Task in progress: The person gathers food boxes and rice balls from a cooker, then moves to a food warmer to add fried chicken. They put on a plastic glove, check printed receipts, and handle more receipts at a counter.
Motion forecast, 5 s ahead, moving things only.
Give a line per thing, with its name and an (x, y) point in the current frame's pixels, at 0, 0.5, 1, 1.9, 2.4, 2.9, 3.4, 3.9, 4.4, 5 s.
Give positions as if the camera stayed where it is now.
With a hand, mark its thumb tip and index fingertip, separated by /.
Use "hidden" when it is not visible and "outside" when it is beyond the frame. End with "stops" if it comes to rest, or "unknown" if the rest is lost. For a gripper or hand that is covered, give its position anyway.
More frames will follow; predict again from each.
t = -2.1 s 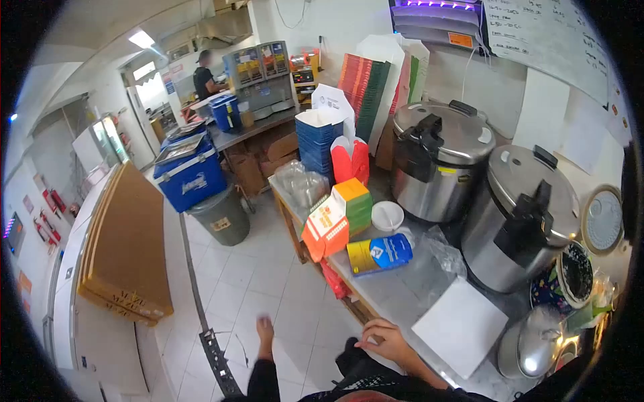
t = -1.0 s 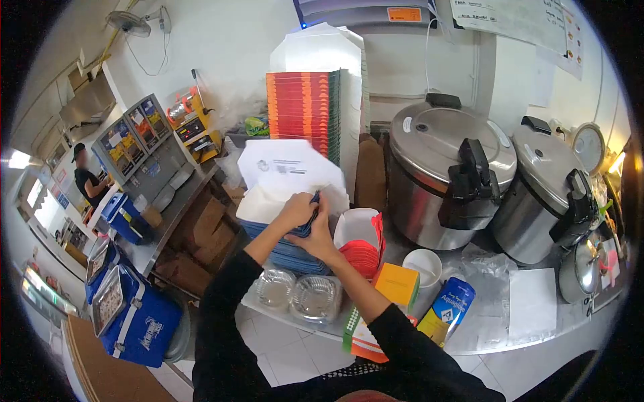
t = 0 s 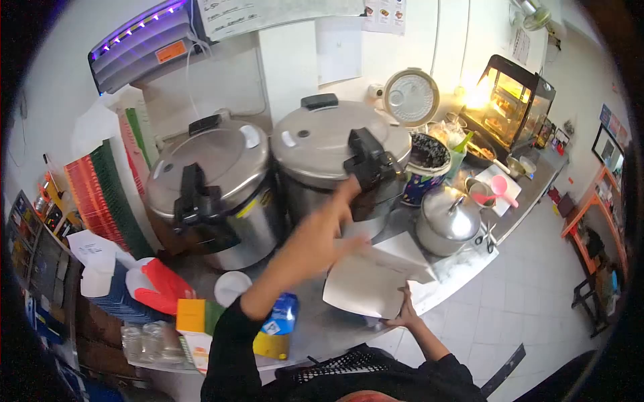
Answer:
steel rice cooker lid (white rice ball cooker): (340, 139) (352, 109) (344, 99) (327, 80) (340, 107) (353, 138) (327, 139) stops
steel rice cooker lid (yellow-sticker cooker): (208, 169) (208, 169) (208, 169) (208, 169) (208, 169) (208, 169) (211, 169) (200, 114) (197, 102) (202, 173)
white wrapped rice ball: hidden hidden (303, 214) (306, 196) (370, 215) (447, 238) (352, 289) hidden hidden hidden
rice ball in red-printed wrapper: hidden hidden hidden hidden hidden hidden hidden (170, 193) (164, 182) (370, 284)
left hand: (362, 247)/(351, 200) (377, 74)/(375, 64) unknown
right hand: (379, 316)/(390, 282) (441, 192)/(440, 186) unknown

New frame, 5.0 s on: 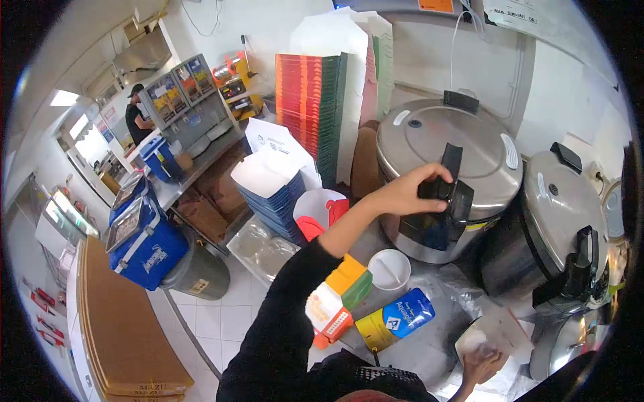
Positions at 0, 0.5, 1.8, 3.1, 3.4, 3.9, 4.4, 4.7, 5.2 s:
red food box: hidden hidden hidden hidden (189, 251) (434, 383) (448, 357) (439, 354) (439, 354)
steel rice cooker lid (yellow-sticker cooker): (450, 156) (444, 148) (444, 148) (444, 148) (444, 148) (444, 148) (452, 149) (455, 138) (466, 73)
left hand: (441, 211)/(449, 183) (320, 85)/(317, 76) (258, 178)/(261, 180) (284, 68)/(285, 57) (210, 149)/(215, 151) (227, 285)/(232, 286) (451, 193)/(450, 178) (470, 140)/(465, 129) (474, 7)/(477, 11)
right hand: (476, 355)/(492, 349) (471, 339)/(475, 338) (245, 66)/(246, 63) outside (149, 167)/(127, 146) (353, 358)/(357, 360) (407, 350)/(432, 340) (468, 350)/(475, 335) (454, 147)/(445, 126)

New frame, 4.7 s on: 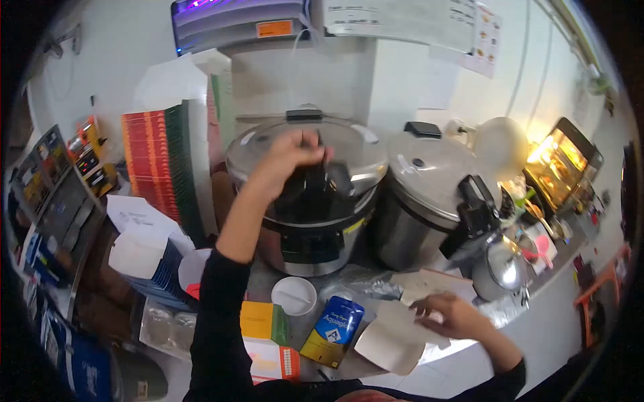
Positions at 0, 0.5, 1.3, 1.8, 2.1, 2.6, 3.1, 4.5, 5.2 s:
blue food box (inner of nested pair): (431, 293) (431, 293) (431, 293) (431, 293) (427, 310) (518, 318) (565, 287) (597, 206) hidden
blue food box (outer of nested pair): (422, 312) (422, 312) (422, 312) (422, 312) (423, 312) (510, 324) (561, 292) (597, 207) hidden
red food box: (392, 341) (392, 341) (392, 341) (383, 348) (386, 345) (478, 324) (564, 275) (592, 209) hidden
steel rice cooker lid (yellow-sticker cooker): (306, 156) (306, 91) (313, 178) (306, 168) stops
white wrapped rice ball: hidden hidden (413, 308) (413, 308) (417, 311) (520, 310) (571, 274) hidden hidden
rice ball in red-printed wrapper: hidden hidden (434, 317) (434, 317) (438, 318) (524, 326) (566, 293) (596, 209) hidden
rice ball in red-printed wrapper: hidden hidden (400, 334) (379, 349) (383, 349) (482, 336) (570, 275) (592, 212) hidden
left hand: (322, 155)/(315, 146) (315, 25)/(317, 29) (323, 217)/(312, 198) (375, 331)/(366, 322) (374, 328)/(369, 323) (452, 325)/(447, 322) (550, 271)/(548, 269) (576, 235)/(573, 234) (570, 285)/(566, 285)
right hand: (414, 324)/(411, 310) (308, 163)/(293, 146) (394, 346)/(406, 320) (469, 329)/(467, 328) (451, 315)/(453, 316) (528, 331)/(527, 328) (570, 299)/(572, 296) (591, 200)/(592, 195) (589, 279)/(588, 277)

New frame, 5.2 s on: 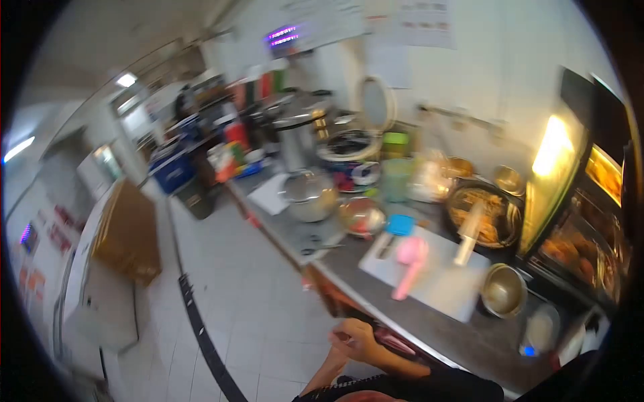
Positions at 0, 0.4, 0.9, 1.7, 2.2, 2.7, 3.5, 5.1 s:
green and orange food box: hidden hidden hidden (245, 83) (247, 83) (239, 63) (259, 167) (249, 128)
steel rice cooker lid (white rice ball cooker): (302, 109) (302, 109) (302, 109) (302, 109) (302, 109) (302, 109) (302, 109) (306, 93)
left hand: (355, 340)/(356, 332) (263, 266)/(276, 266) (220, 148)/(224, 150) (243, 83)/(243, 84) (248, 83)/(249, 81) (230, 67)/(231, 65) (223, 119)/(232, 113) (254, 78)/(261, 77)
right hand: (327, 341)/(331, 334) (257, 254)/(259, 238) (218, 127)/(218, 125) (241, 92)/(245, 82) (237, 93)/(241, 84) (235, 94)/(242, 83) (241, 174)/(253, 165) (244, 115)/(261, 113)

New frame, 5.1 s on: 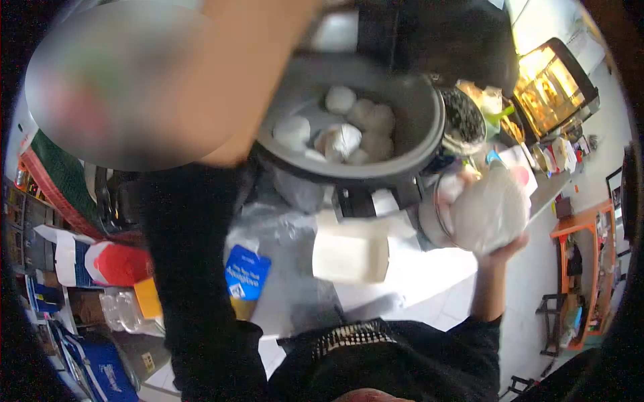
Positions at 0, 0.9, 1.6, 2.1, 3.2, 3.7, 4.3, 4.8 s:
blue food box (inner of nested pair): hidden (565, 157) (565, 157) (565, 157) (564, 160) (562, 160) (570, 158) (573, 145)
green and orange food box: (351, 251) (331, 269) (554, 201) (561, 179) stops
white wrapped rice ball: (489, 211) (335, 284) (554, 201) (558, 181) (552, 178) stops
left hand: outside (316, 289)/(312, 285) (549, 198)/(548, 189) (558, 186)/(554, 179) (565, 177)/(563, 177) (566, 164)/(564, 162) (572, 157)/(570, 157) (572, 139)/(570, 139)
right hand: (529, 236)/(489, 168) (495, 297)/(499, 286) (555, 215)/(556, 214) (561, 171)/(562, 166) (566, 173)/(566, 169) (566, 172)/(567, 161) (569, 171)/(571, 160) (566, 162)/(566, 156)

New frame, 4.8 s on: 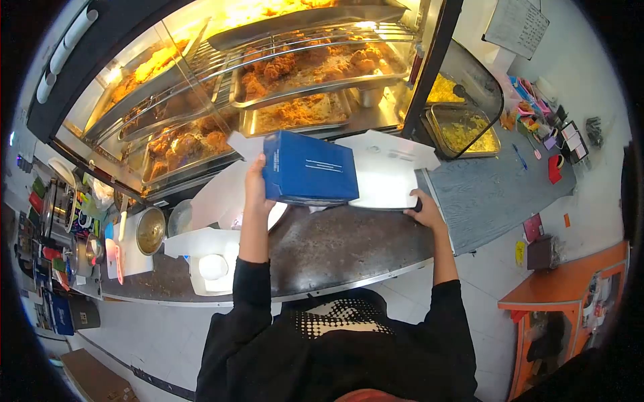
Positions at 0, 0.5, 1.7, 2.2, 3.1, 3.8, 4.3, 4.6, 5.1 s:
blue food box (inner of nested pair): (309, 171) (299, 256) (342, 251) (398, 222) (389, 222) hidden hidden hidden hidden
red food box: (233, 204) (233, 204) (233, 204) (233, 204) (249, 193) (177, 205) hidden hidden hidden
green and orange food box: (214, 267) (214, 267) (214, 267) (214, 267) (257, 253) (189, 239) hidden hidden hidden
white wrapped rice ball: (318, 198) (311, 188) (375, 182) (375, 182) (375, 182) hidden hidden hidden hidden
rice ball in red-printed wrapper: (357, 227) (357, 227) (311, 172) (390, 239) (372, 233) hidden hidden hidden hidden
rice ball in red-printed wrapper: (244, 225) (244, 225) (244, 225) (244, 225) (241, 208) (176, 217) hidden hidden hidden
white wrapped rice ball: (212, 266) (212, 266) (212, 266) (212, 266) (253, 256) hidden hidden hidden hidden
large knife with white handle: (124, 219) (124, 219) (124, 219) (124, 219) (124, 219) (123, 202) stops
left hand: (263, 155)/(276, 154) (341, 267)/(335, 246) (318, 181)/(323, 166) (389, 245)/(396, 225) (240, 272)/(240, 273) (113, 226)/(112, 221) (93, 272)/(95, 269) (90, 293)/(93, 291) (98, 326)/(100, 325)
right hand: (407, 212)/(413, 194) (325, 205)/(324, 186) (386, 255)/(374, 247) (432, 225)/(421, 216) (292, 191)/(284, 171) (171, 228)/(171, 228) (106, 254)/(103, 253) (88, 291)/(86, 290) (72, 279)/(71, 276)

